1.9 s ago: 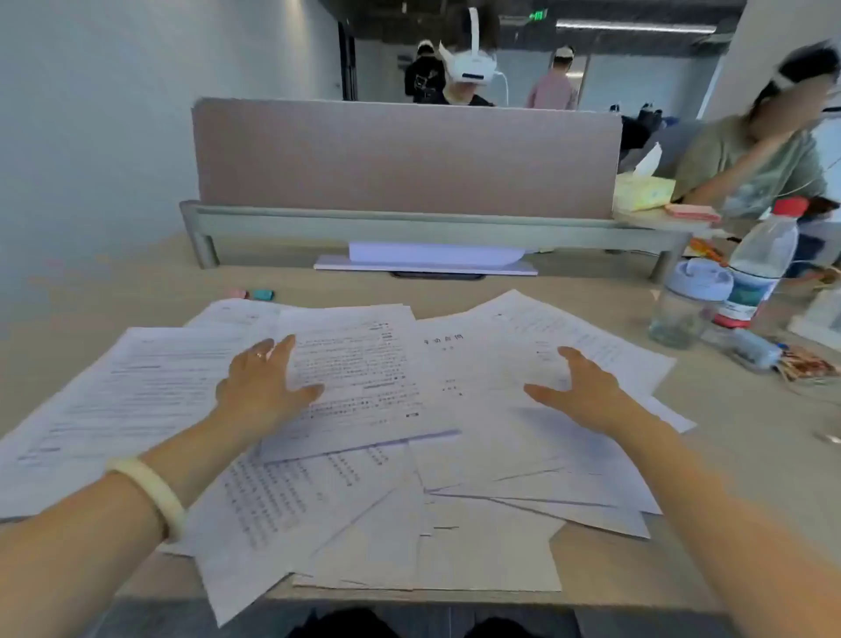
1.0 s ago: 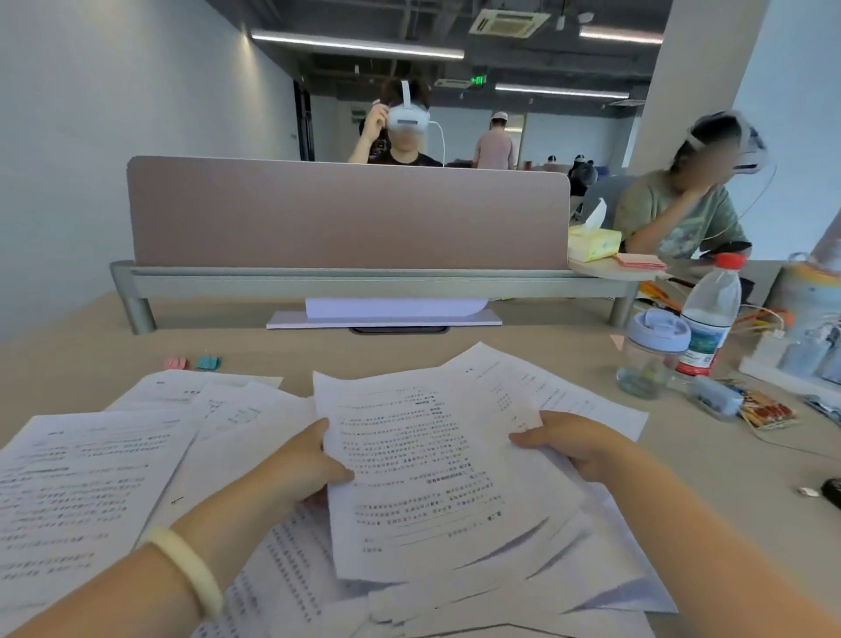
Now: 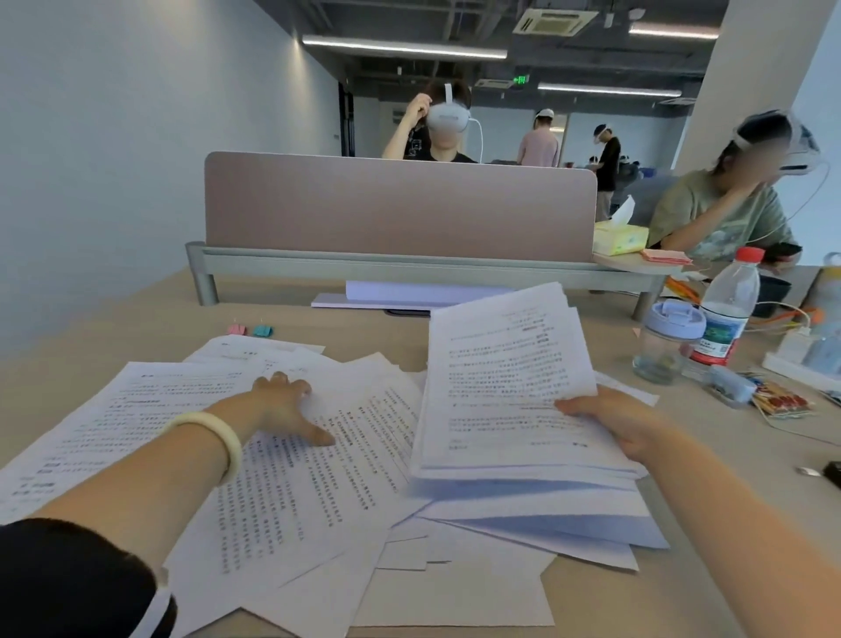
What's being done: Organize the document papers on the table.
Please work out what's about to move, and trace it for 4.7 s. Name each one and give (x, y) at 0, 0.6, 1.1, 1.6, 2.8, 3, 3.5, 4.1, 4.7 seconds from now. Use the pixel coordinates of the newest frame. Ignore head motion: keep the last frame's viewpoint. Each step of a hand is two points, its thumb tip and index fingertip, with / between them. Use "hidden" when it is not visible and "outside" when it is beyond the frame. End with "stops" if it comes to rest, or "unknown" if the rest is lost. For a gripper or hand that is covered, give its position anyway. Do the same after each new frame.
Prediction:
stack of white printed papers: (510, 392) (499, 424) (488, 395) (458, 247) (376, 383) (368, 384) (356, 402) (376, 417) (415, 414)
left hand: (336, 437)/(308, 390) (340, 392)/(327, 408) (393, 349)/(384, 354) (411, 287)/(407, 267) (344, 374)/(349, 361) (340, 375)/(345, 363) (319, 388)/(323, 376) (333, 392)/(338, 380) (376, 402)/(384, 373)
right hand: (554, 409)/(546, 393) (541, 409)/(535, 406) (527, 408)/(519, 389) (497, 293)/(497, 278) (510, 432)/(536, 397) (528, 422)/(535, 420) (476, 447)/(489, 432) (486, 373)/(496, 378) (453, 399)/(477, 379)

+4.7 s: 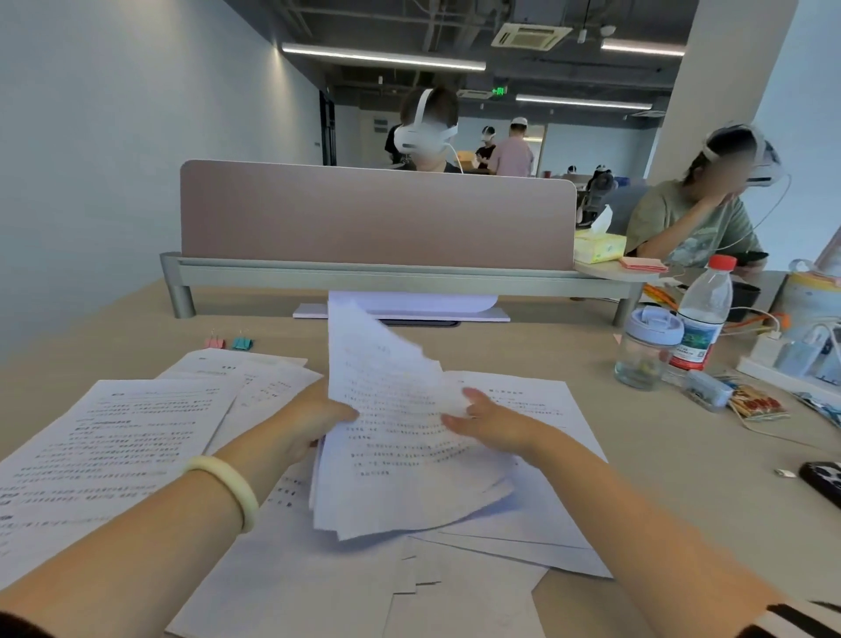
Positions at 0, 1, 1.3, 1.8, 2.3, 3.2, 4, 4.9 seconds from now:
stack of white printed papers: (401, 428) (401, 347) (362, 376) (257, 426) (166, 469) (202, 365) (345, 480) (533, 459)
left hand: (360, 417)/(368, 386) (353, 343)/(358, 330) (287, 344)/(286, 330) (59, 498)/(6, 477) (58, 466)/(34, 481) (38, 328)/(31, 338) (298, 442)/(267, 430) (452, 427)/(441, 420)
right hand: (440, 412)/(463, 389) (461, 347)/(455, 325) (433, 370)/(418, 351) (331, 416)/(313, 405) (244, 430)/(227, 429) (289, 377)/(282, 361) (391, 472)/(431, 419) (594, 420)/(607, 431)

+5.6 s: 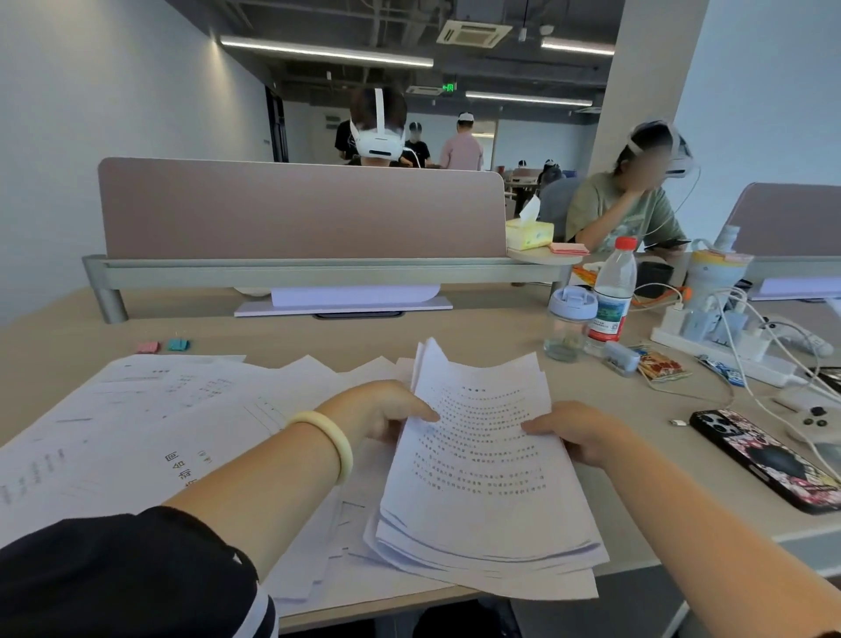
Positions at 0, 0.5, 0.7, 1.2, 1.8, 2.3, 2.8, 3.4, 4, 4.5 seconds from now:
stack of white printed papers: (480, 454) (358, 335) (387, 411) (497, 447) (488, 449) (460, 255) (428, 326) (433, 318) (248, 416) (254, 443)
left hand: (436, 419)/(437, 413) (292, 315)/(314, 302) (334, 383)/(341, 369) (392, 418)/(378, 396) (421, 421)/(409, 400) (381, 268)/(378, 258) (365, 298)/(361, 281) (371, 369)/(368, 349) (194, 396)/(200, 382) (199, 415)/(196, 409)
right hand: (523, 431)/(520, 426) (433, 314)/(423, 307) (448, 375)/(441, 369) (545, 434)/(556, 426) (531, 425)/(531, 410) (529, 254)/(534, 229) (487, 293)/(487, 287) (484, 357)/(482, 342) (267, 449)/(289, 448) (323, 439)/(316, 444)

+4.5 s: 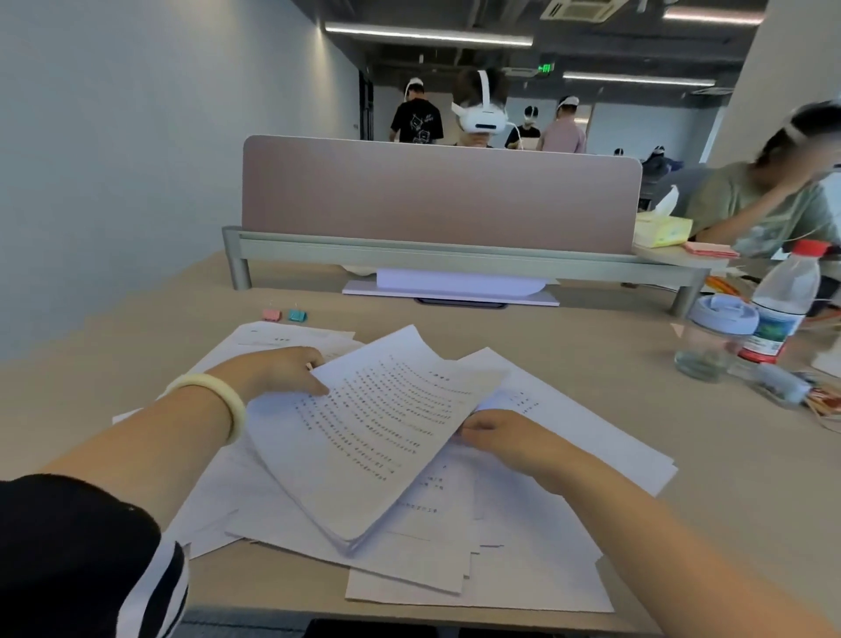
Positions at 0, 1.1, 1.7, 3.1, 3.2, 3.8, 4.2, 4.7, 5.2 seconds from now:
stack of white printed papers: (374, 421) (384, 437) (397, 466) (526, 287) (527, 274) (512, 314) (510, 315) (504, 314) (476, 317)
left hand: (330, 387)/(325, 380) (324, 435)/(304, 406) (350, 434)/(332, 413) (464, 235)/(464, 225) (470, 221)/(455, 210) (477, 295)/(468, 284) (471, 287)/(470, 284) (462, 324)/(460, 312) (427, 344)/(419, 327)
right hand: (454, 431)/(442, 433) (611, 378)/(611, 388) (534, 383)/(518, 375) (597, 252)/(585, 243) (599, 240)/(590, 229) (502, 177)/(515, 96) (420, 212)/(416, 141) (560, 328)/(554, 324) (535, 355)/(529, 340)

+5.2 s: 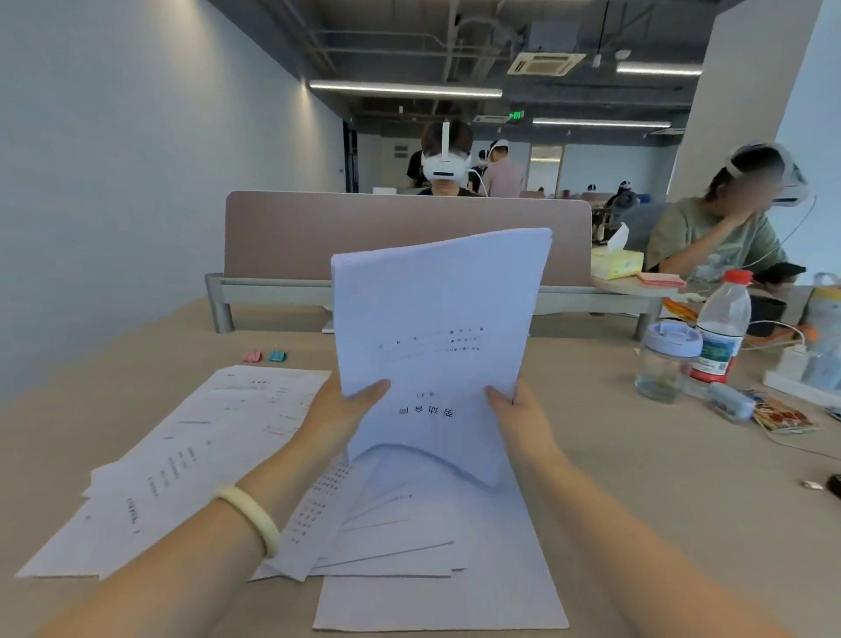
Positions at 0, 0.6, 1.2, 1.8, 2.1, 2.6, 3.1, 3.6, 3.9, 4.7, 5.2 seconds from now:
stack of white printed papers: (434, 353) (400, 431) (351, 465) (379, 486) (392, 493) (395, 489) (381, 314) (408, 360) (408, 366) (439, 351) (444, 347)
left hand: (388, 380)/(383, 364) (213, 438)/(190, 420) (250, 459)/(234, 452) (326, 453)/(297, 442) (314, 434)/(304, 437) (354, 471)/(339, 428) (328, 339)/(325, 309) (355, 317)/(344, 294) (351, 271)/(328, 247) (394, 335)/(396, 333) (419, 350)/(411, 326)
right hand: (490, 386)/(485, 372) (455, 418)/(440, 412) (413, 443)/(400, 443) (439, 461)/(454, 445) (435, 475)/(460, 436) (443, 466)/(465, 424) (474, 309)/(458, 301) (465, 306)/(476, 276) (463, 306)/(475, 279) (493, 283)/(503, 279) (488, 346)/(502, 326)

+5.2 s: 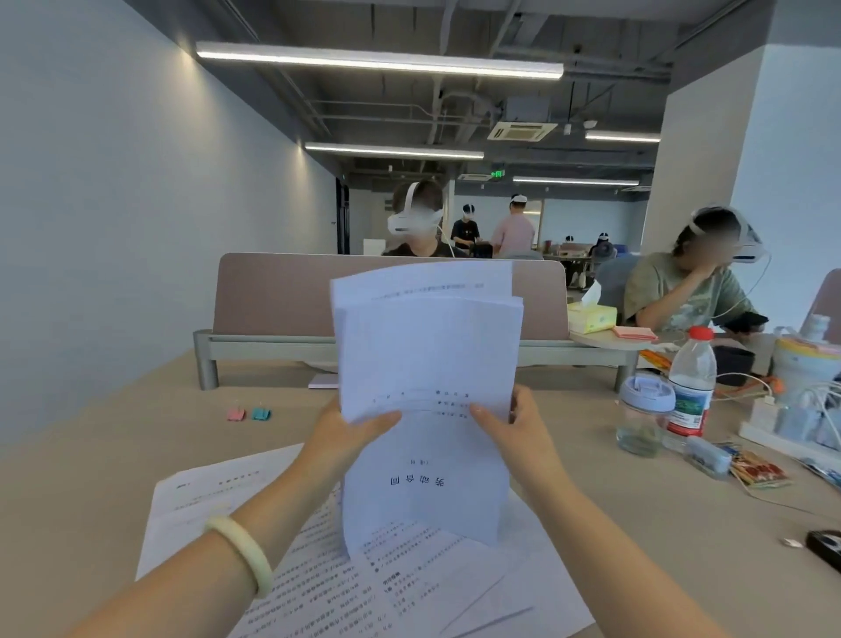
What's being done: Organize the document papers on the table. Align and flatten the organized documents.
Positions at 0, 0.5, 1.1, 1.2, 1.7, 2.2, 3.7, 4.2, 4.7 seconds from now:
stack of white printed papers: (426, 408) (419, 414) (420, 411) (420, 412) (426, 408) (298, 531) (415, 552) (467, 543) (485, 499)
left hand: (401, 411)/(394, 387) (390, 408)/(390, 392) (386, 393)/(386, 392) (383, 392)/(384, 393) (401, 432)/(395, 417) (244, 508)/(256, 492) (348, 515)/(347, 494) (392, 501)/(392, 495) (405, 470)/(388, 470)
right hand: (469, 406)/(481, 386) (380, 334)/(368, 252) (488, 317)/(501, 315) (483, 350)/(484, 343) (460, 436)/(457, 415) (352, 497)/(349, 482) (483, 504)/(506, 511) (522, 513)/(528, 516) (535, 473)/(526, 455)

